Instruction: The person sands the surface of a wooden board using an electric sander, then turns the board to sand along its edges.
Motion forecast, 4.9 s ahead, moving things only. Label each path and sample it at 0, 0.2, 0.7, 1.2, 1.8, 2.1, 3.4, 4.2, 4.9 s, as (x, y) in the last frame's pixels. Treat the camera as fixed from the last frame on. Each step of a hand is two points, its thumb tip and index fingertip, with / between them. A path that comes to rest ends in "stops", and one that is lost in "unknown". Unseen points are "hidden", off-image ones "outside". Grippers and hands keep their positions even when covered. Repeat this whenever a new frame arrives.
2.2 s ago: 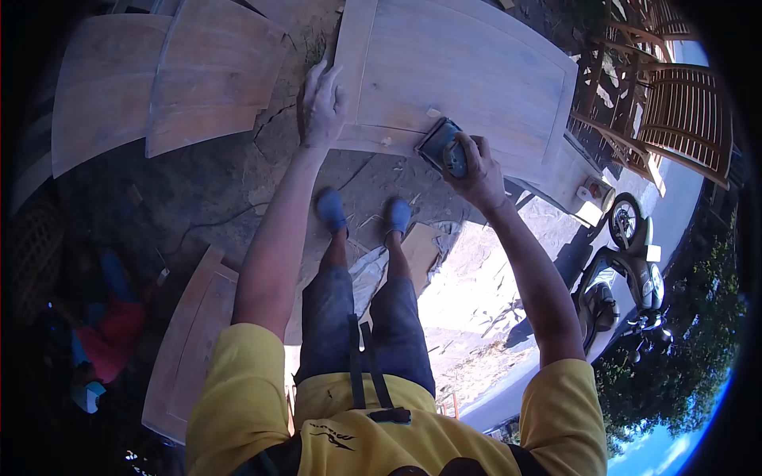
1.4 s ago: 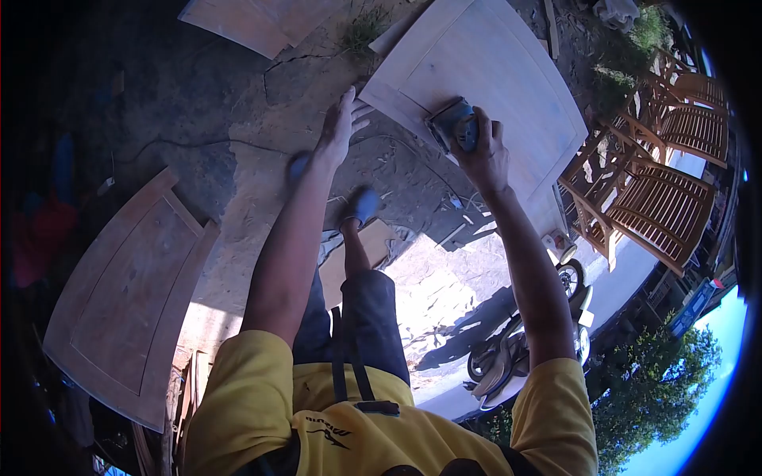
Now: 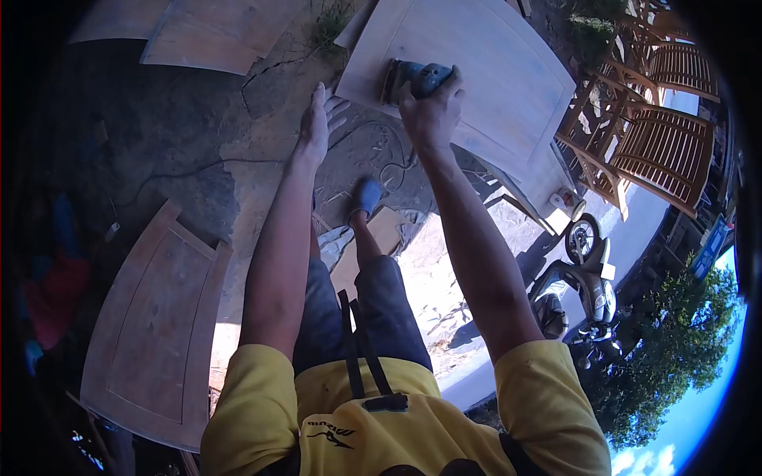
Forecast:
teal electric palm sander: (413, 81) (396, 87) (508, 138) (540, 153) (425, 68) (385, 53) (388, 21) (514, 128) (478, 109)
left hand: (318, 82)/(333, 89) (317, 80)/(335, 88) (335, 254)/(315, 232) (333, 277)/(312, 251) (323, 268)/(301, 245) (320, 267)/(299, 245) (325, 267)/(302, 250) (322, 267)/(301, 247) (328, 255)/(309, 234)
right hand: (408, 83)/(460, 66) (382, 95)/(433, 65) (504, 140)/(539, 137) (539, 151)/(562, 159) (413, 73)/(461, 56) (370, 66)/(415, 33) (377, 24)/outside (517, 126)/(549, 133) (464, 119)/(506, 101)

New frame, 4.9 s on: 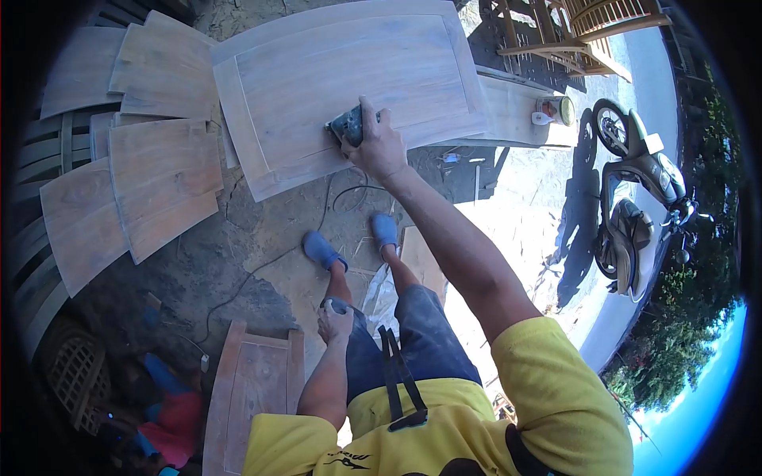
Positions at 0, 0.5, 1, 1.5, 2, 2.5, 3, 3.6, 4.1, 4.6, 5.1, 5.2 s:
teal electric palm sander: (346, 127) (471, 96) (308, 130) (339, 114) (475, 90) (332, 114) (355, 95) (463, 79) (480, 66) (473, 52) (482, 70) (490, 93)
left hand: (349, 309)/(328, 300) (350, 312)/(331, 303) (349, 309)/(330, 301) (347, 309)/(328, 300) (348, 311)/(330, 302) (345, 308)/(326, 299) (305, 239)/(292, 223) (349, 92)/(329, 67) stops
right hand: (345, 145)/(363, 97) (468, 94)/(496, 77) (302, 146)/(323, 98) (337, 129)/(354, 83) (472, 88)/(499, 75) (325, 127)/(352, 83) (350, 112)/(372, 70) (461, 79)/(489, 64) (478, 70)/(503, 54) (472, 55)/(493, 35) (481, 75)/(502, 52) (490, 103)/(510, 78)

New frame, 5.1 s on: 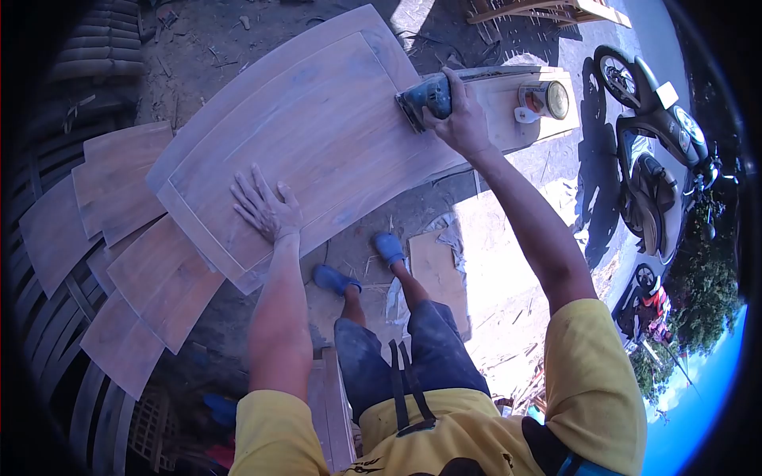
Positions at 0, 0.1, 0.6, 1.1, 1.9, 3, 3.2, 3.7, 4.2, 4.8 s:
teal electric palm sander: (423, 101) (442, 127) (418, 101) (385, 154) (268, 234) (373, 191) (401, 164) (339, 199) (231, 270) (406, 121)
left hand: (280, 182)/(252, 164) (280, 183)/(252, 164) (281, 184)/(251, 164) (280, 183)/(252, 164) (257, 256)/(251, 232) (393, 198)/(376, 174) (433, 165)/(413, 141) (364, 197)/(331, 181) (222, 265)/(201, 271) (435, 117)/(417, 93)
right hand: (424, 108)/(445, 66) (445, 139)/(464, 98) (419, 107)/(445, 68) (388, 171)/(406, 125) (264, 246)/(273, 204) (463, 120)/(476, 104) stops

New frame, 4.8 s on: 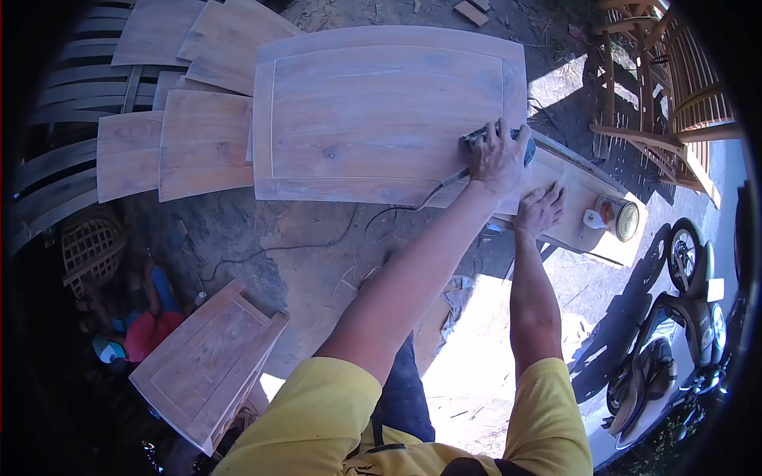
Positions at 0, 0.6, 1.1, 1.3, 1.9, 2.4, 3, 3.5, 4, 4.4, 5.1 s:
teal electric palm sander: (497, 145) (291, 117) (389, 90) (473, 98) (293, 89) (382, 61) (355, 67) (285, 113) (498, 127) (419, 145) (494, 191)
left hand: (521, 159)/(519, 128) (291, 102)/(264, 96) (403, 86)/(371, 69) (499, 107)/(483, 76) (297, 76)/(266, 71) (394, 57)/(362, 42) (366, 61)/(338, 48) (280, 99)/(252, 99) (513, 131)/(491, 102) (432, 131)/(392, 124) (429, 228)/(422, 215)
right hand: (540, 189)/(559, 181) (541, 189)/(559, 182) (542, 189)/(561, 181) (540, 187)/(559, 179) (541, 188)/(559, 183) (541, 189)/(560, 181) (542, 190)/(560, 182) (540, 189)/(559, 181) (540, 189)/(561, 181) (539, 196)/(556, 184) (488, 194)/(524, 174)

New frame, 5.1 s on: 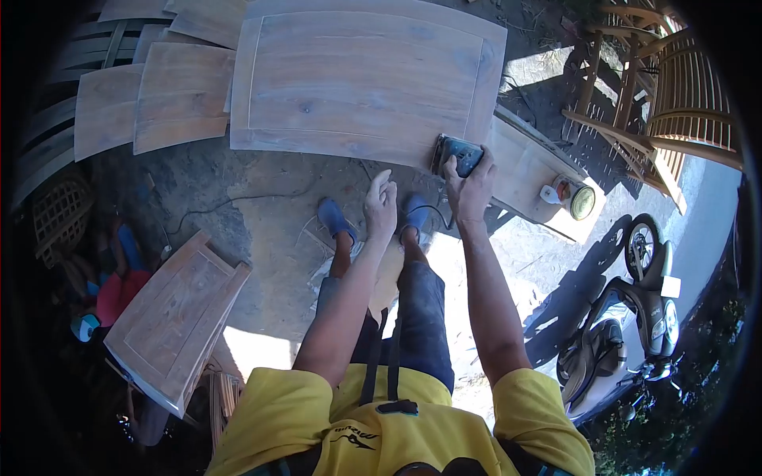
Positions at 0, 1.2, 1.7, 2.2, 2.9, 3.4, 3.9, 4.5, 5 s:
teal electric palm sander: (456, 156) (293, 151) (211, 143) (365, 154) (394, 150) (503, 180) (449, 170) (486, 104) (414, 26)
left hand: (393, 183)/(388, 171) (333, 299)/(306, 280) (328, 296)/(302, 280) (331, 294)/(306, 280) (322, 154)/(326, 156) (342, 147)/(340, 144) (299, 153)/(272, 151) (329, 92)/(306, 70) (330, 93)/(304, 71)
right hand: (451, 158)/(486, 144) (294, 163)/(301, 127) (216, 151)/(202, 119) (366, 164)/(373, 128) (390, 160)/(419, 132) (497, 183)/(535, 177) (437, 179)/(476, 164) (483, 102)/(521, 93) (410, 23)/(449, 9)

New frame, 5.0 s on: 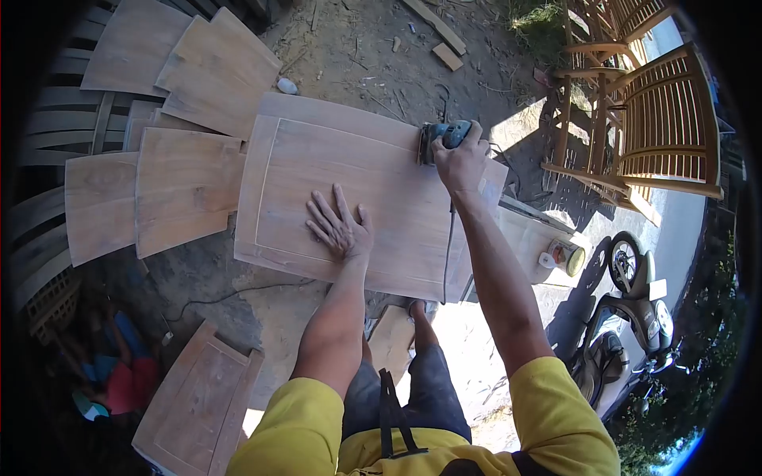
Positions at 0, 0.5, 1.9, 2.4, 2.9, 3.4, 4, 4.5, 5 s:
teal electric palm sander: (443, 140) (289, 101) (286, 103) (232, 228) (277, 152) (254, 148) (462, 186) (430, 182) (490, 211)
right hand: (440, 138)/(475, 122) (280, 120)/(298, 79) (279, 110)/(297, 67) (243, 244)/(212, 205) (286, 157)/(261, 122) (258, 153)/(237, 123) (470, 197)/(476, 159) (426, 192)/(457, 159) (484, 214)/(517, 196)

